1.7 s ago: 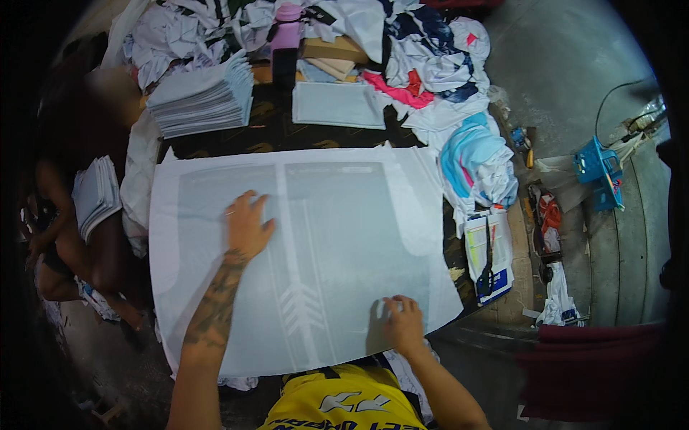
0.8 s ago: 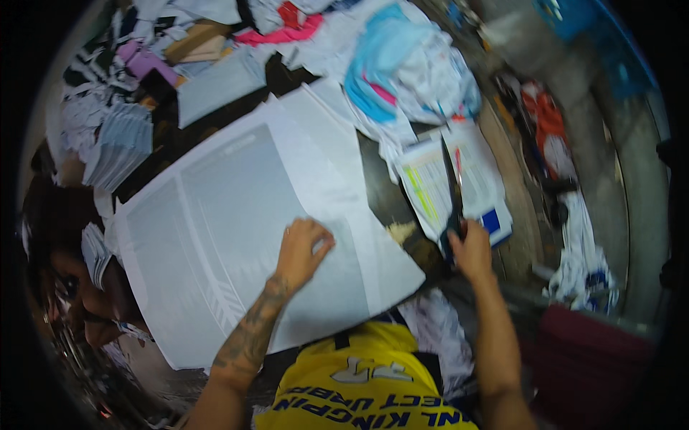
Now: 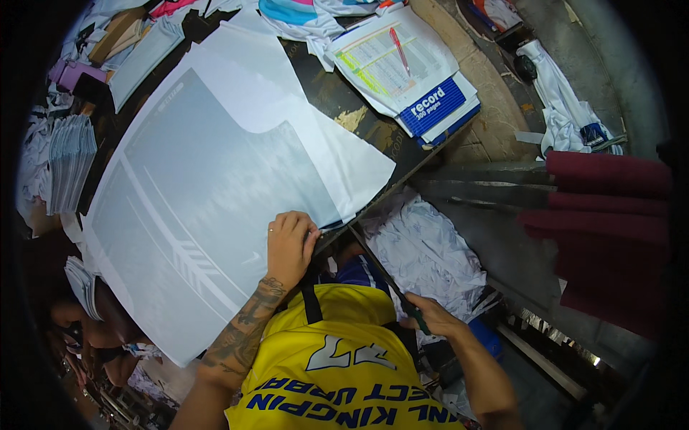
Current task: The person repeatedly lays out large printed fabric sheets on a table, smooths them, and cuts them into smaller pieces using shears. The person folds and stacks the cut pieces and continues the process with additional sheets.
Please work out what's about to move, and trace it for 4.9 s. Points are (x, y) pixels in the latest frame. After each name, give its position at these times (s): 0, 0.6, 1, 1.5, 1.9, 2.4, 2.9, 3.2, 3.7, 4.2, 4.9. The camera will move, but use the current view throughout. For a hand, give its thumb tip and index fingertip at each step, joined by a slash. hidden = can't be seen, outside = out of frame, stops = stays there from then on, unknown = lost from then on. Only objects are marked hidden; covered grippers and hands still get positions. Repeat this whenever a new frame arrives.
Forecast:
large green-handled shears: (394, 288) (351, 236) (334, 201) (321, 152) (321, 91) (333, 117) (291, 155) (245, 150) (202, 106) (185, 83) (204, 44)
left hand: (318, 235)/(313, 230) (323, 255)/(326, 237) (325, 258)/(326, 240) (299, 207)/(295, 188) (312, 196)/(301, 173) (309, 199)/(301, 181) (302, 231)/(303, 215) (301, 237)/(301, 224) (306, 242)/(308, 235) (305, 231)/(306, 220) (219, 110)/(207, 94)
right hand: (395, 323)/(408, 312) (349, 283)/(367, 285) (338, 246)/(360, 257) (364, 203)/(398, 217) (385, 110)/(394, 85) (394, 149)/(417, 128) (336, 213)/(370, 206) (279, 207)/(314, 215) (235, 158)/(272, 171) (218, 121)/(250, 131) (257, 33)/(263, 30)

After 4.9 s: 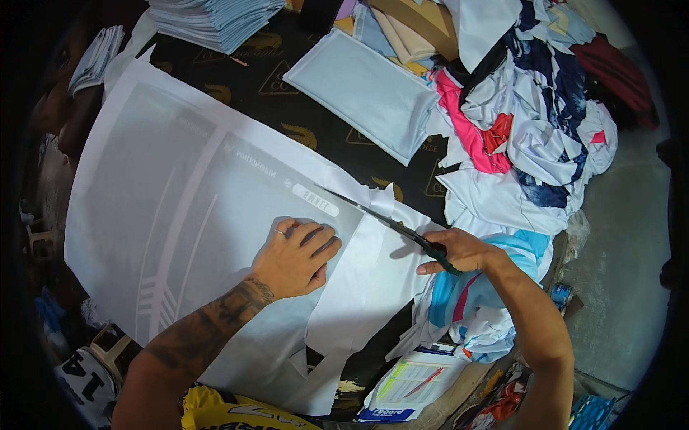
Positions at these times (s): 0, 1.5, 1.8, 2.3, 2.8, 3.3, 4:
large green-handled shears: (401, 229) (296, 169) (271, 152) (223, 122) (193, 100) (277, 246) (246, 399)
gray printed fabric panel: (210, 236) (210, 236) (210, 236) (210, 236) (210, 236) (250, 211) (285, 222)
left hand: (320, 266)/(334, 245) (307, 268)/(316, 243) (150, 137)/(152, 119) (183, 280)/(183, 269) (227, 350)/(234, 339) (329, 352)/(361, 309) (172, 342)/(175, 337)
right hand: (418, 276)/(423, 257) (293, 213)/(342, 205) (258, 193)/(307, 187) (208, 158)/(256, 147) (181, 132)/(222, 114) (248, 305)/(289, 330) (238, 422)/(257, 406)

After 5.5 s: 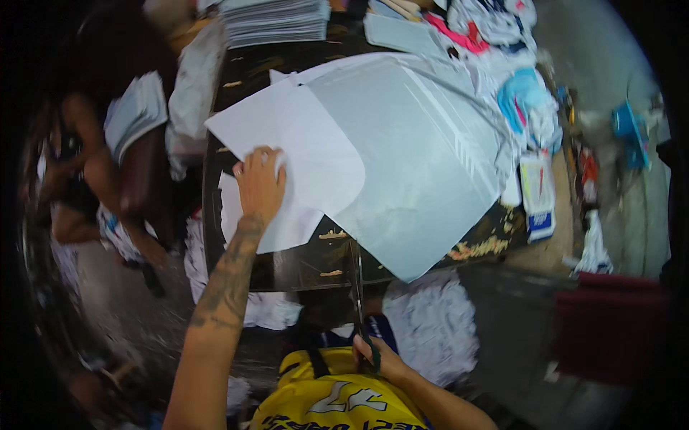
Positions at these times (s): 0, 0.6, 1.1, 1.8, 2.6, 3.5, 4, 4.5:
large green-handled shears: (361, 317) (308, 262) (342, 256) (378, 201) (367, 173) (401, 166) (477, 262) (488, 273)
gray printed fabric panel: (409, 161) (410, 159) (410, 159) (410, 159) (410, 159) (410, 159) (398, 151) (344, 175)
white fabric offcut: hidden hidden hidden hidden hidden (255, 77) (567, 197) (532, 211)
left hand: (279, 169)/(275, 155) (295, 197)/(286, 172) (293, 200)/(285, 173) (294, 211)/(282, 183) (299, 214)/(286, 190) (254, 85)/(242, 81) (428, 236)/(406, 206) (339, 213)/(324, 184)
right hand: (353, 335)/(353, 353) (281, 266)/(276, 290) (322, 275)/(323, 297) (381, 229)/(398, 245) (366, 191)/(389, 213) (403, 185)/(421, 203) (466, 283)/(467, 297) (479, 292)/(481, 305)

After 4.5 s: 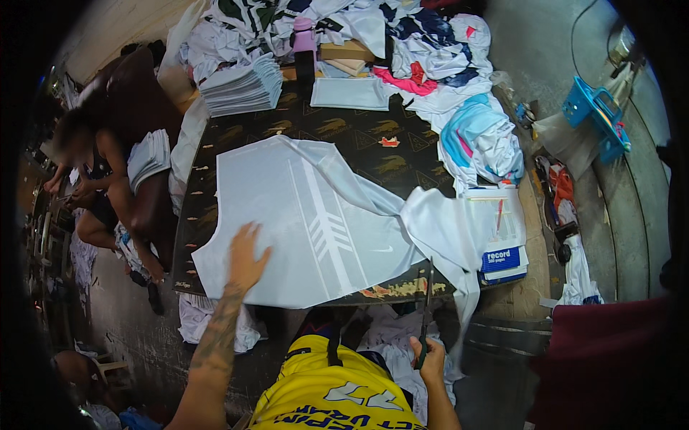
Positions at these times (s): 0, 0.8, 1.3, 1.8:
large green-handled shears: (425, 320) (430, 377) (448, 341) (421, 341)
gray printed fabric panel: (301, 226) (317, 237) (321, 231) (317, 236)
left hand: (267, 250)/(256, 226) (369, 171)/(367, 150) (279, 224)/(264, 202) (352, 202)/(348, 172)
right hand: (410, 339)/(417, 354) (426, 376)/(406, 391) (457, 339)/(436, 354) (407, 360)/(412, 375)

